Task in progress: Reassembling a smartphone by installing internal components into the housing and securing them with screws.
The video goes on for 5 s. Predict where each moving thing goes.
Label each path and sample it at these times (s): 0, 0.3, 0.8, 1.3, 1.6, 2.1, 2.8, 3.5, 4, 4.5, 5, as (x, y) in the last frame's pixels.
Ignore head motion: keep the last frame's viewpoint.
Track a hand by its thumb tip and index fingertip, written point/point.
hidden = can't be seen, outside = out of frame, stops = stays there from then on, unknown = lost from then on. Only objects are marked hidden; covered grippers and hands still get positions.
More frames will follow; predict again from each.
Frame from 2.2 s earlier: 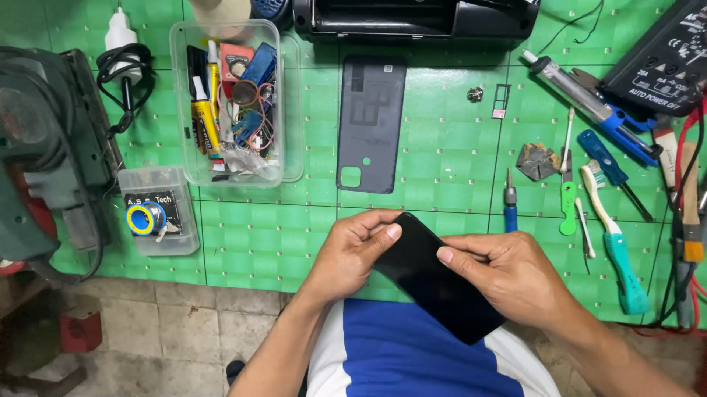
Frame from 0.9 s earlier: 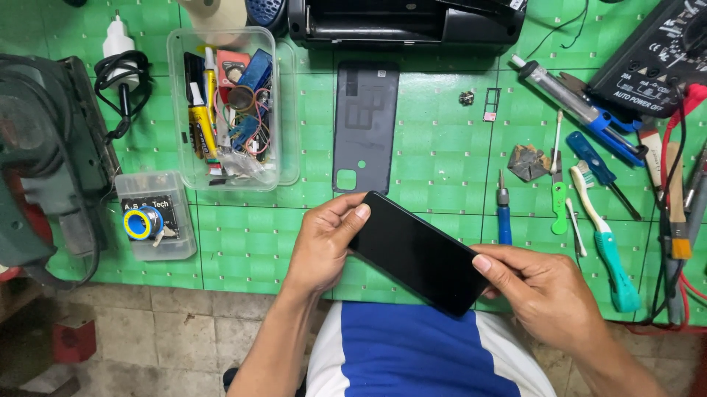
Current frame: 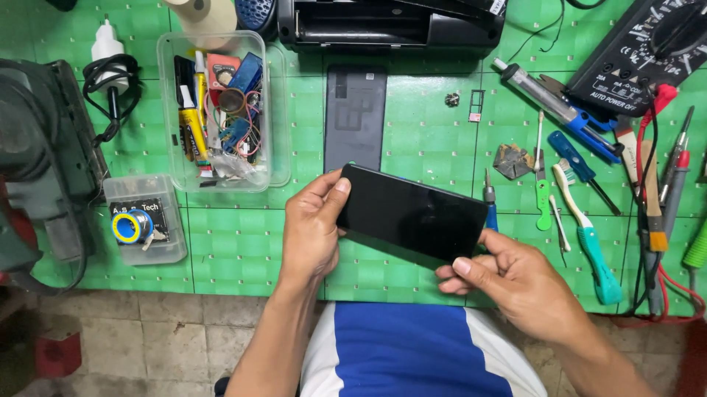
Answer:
black smartphone without back cover: (411, 216) (415, 208) (417, 202) (434, 182) (436, 179) (441, 175) (431, 171) (430, 171) (421, 187) (422, 208) (428, 216)
left hand: (345, 182)/(352, 169) (349, 177)/(357, 166) (350, 174)/(357, 164) (359, 176)/(366, 167) (360, 180)/(366, 169) (367, 187)/(372, 176) (361, 189)/(364, 179) (362, 198)/(367, 189) (341, 198)/(347, 185) (350, 197)/(362, 179) (376, 203)/(389, 190)
right hand: (459, 263)/(486, 226) (463, 250)/(482, 270) (466, 237)/(455, 241) (439, 212)/(434, 214) (443, 208)/(442, 212) (425, 214)/(427, 209) (406, 217)/(413, 207) (394, 219)/(410, 210) (479, 214)/(496, 175) (439, 212)/(441, 196) (411, 211)/(405, 205)

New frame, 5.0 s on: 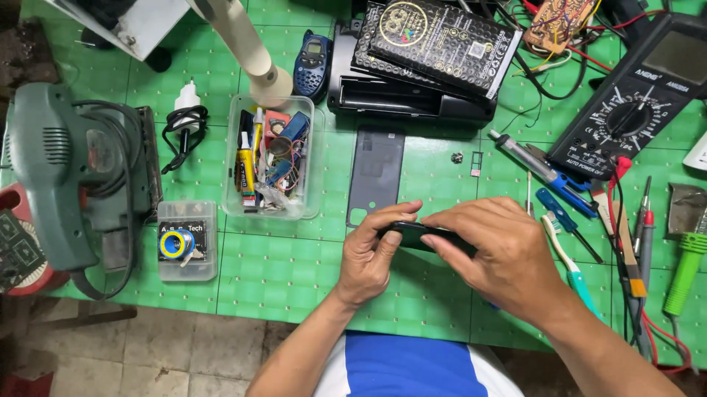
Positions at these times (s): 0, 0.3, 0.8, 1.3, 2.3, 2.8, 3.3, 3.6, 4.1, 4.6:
black smartphone without back cover: (442, 239) (439, 239) (438, 234) (438, 235) (432, 233) (432, 233) (431, 236) (448, 231) (460, 201) (460, 204)
left hand: (399, 228)/(410, 218) (398, 229)/(409, 217) (384, 223)/(395, 213) (384, 227)/(396, 215) (370, 225)/(383, 210) (373, 225)/(386, 211) (379, 214)/(393, 203) (389, 221)/(406, 209) (415, 207)/(422, 208) (418, 184)/(429, 185)
right hand: (429, 233)/(425, 228) (423, 231)/(417, 228) (438, 228)/(438, 222) (432, 229)/(431, 228) (441, 233)/(444, 223) (437, 232)/(443, 228) (441, 230)/(440, 223) (455, 235)/(457, 229) (466, 220)/(460, 226) (481, 234)/(509, 179)

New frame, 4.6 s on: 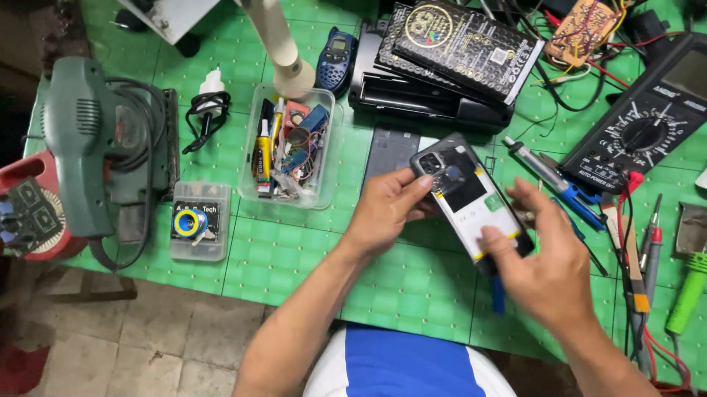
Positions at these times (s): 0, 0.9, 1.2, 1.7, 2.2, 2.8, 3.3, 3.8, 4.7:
black smartphone without back cover: (471, 203) (472, 225) (469, 226) (470, 227) (462, 232) (469, 222) (469, 215) (463, 218) (461, 218)
left hand: (430, 181)/(440, 183) (443, 224)/(447, 216) (440, 222)/(442, 223) (440, 223)/(443, 217) (436, 203)/(437, 209) (440, 224)/(440, 226) (434, 237)/(434, 239) (433, 217)/(433, 219) (435, 218)/(436, 219)
right hand: (489, 232)/(521, 181) (473, 241)/(467, 223) (466, 242)/(462, 223) (468, 242)/(462, 224) (462, 245)/(455, 224) (470, 232)/(468, 220) (468, 226)/(465, 214) (463, 227)/(461, 219) (462, 228)/(456, 216)

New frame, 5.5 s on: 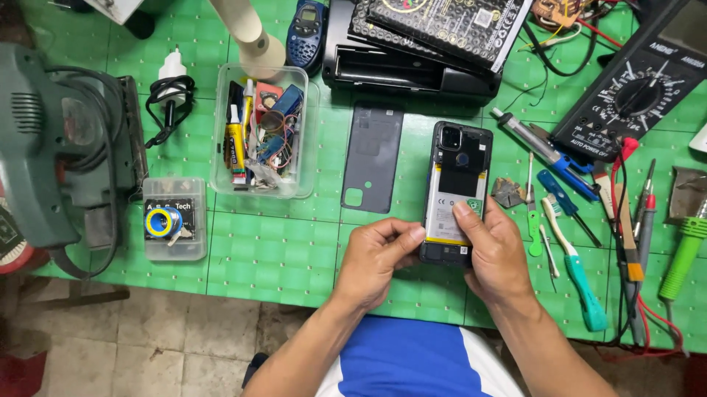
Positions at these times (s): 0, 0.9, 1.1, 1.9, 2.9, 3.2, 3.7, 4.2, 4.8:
black smartphone without back cover: (456, 194) (451, 198) (452, 198) (449, 200) (457, 187) (469, 183) (485, 176) (478, 177) (440, 198)
left hand: (423, 230)/(424, 230) (420, 214)/(421, 216) (419, 213)/(420, 214) (417, 204)/(422, 205) (459, 264)/(448, 232) (447, 254)/(447, 242) (439, 238)/(442, 238) (431, 231)/(432, 226) (435, 180)/(434, 175)
right hand: (459, 203)/(453, 191) (460, 209)/(456, 197) (460, 208)/(454, 198) (457, 209)/(445, 200) (468, 192)/(453, 212) (474, 195)/(465, 199) (487, 188)/(483, 178) (479, 187)/(477, 175) (492, 207)/(466, 209)

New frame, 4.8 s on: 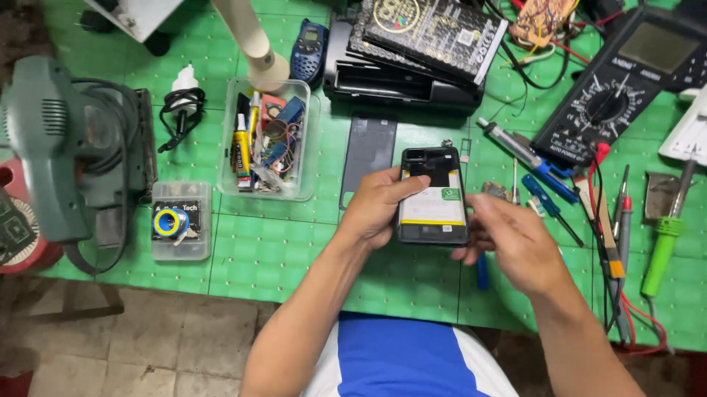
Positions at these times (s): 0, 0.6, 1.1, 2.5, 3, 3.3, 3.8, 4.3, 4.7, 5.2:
black smartphone without back cover: (432, 197) (443, 193) (444, 193) (427, 197) (418, 209) (418, 211) (420, 222) (420, 224) (424, 229) (425, 231)
left hand: (427, 180)/(426, 177) (444, 173)/(433, 177) (445, 174)/(432, 176) (421, 182)/(429, 159) (439, 215)/(411, 172) (440, 216)/(417, 181) (440, 234)/(417, 183) (442, 238)/(420, 185) (449, 248)/(425, 188) (452, 249)/(426, 185)
right hand: (479, 202)/(455, 206) (461, 222)/(468, 206) (465, 222)/(469, 215) (464, 234)/(446, 226) (442, 240)/(433, 245) (441, 243)/(430, 247) (447, 223)/(438, 230) (450, 215)/(441, 224) (454, 214)/(445, 225) (459, 201)/(453, 211)

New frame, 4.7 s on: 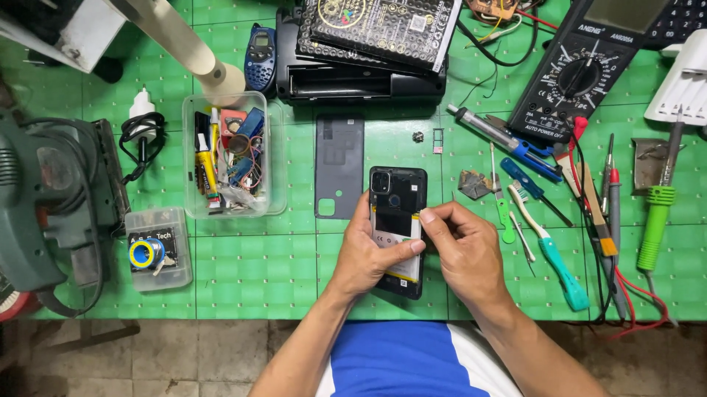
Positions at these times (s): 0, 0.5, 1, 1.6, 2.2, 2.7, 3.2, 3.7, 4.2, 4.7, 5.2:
left hand: (425, 248)/(396, 187) (428, 250)/(396, 184) (429, 251)/(395, 182) (432, 251)/(396, 180) (401, 243)/(412, 200) (401, 243)/(413, 201) (419, 247)/(390, 186) (423, 250)/(364, 181) (433, 251)/(387, 178) (421, 243)/(392, 186) (396, 226)/(400, 193)
right hand: (426, 213)/(419, 226) (431, 199)/(425, 209) (435, 190)/(427, 200) (443, 179)/(436, 195) (433, 203)/(419, 186) (427, 207)/(416, 190) (418, 216)/(414, 221) (431, 199)/(426, 185) (436, 185)/(424, 184) (419, 216)/(415, 226) (415, 231)/(397, 217)

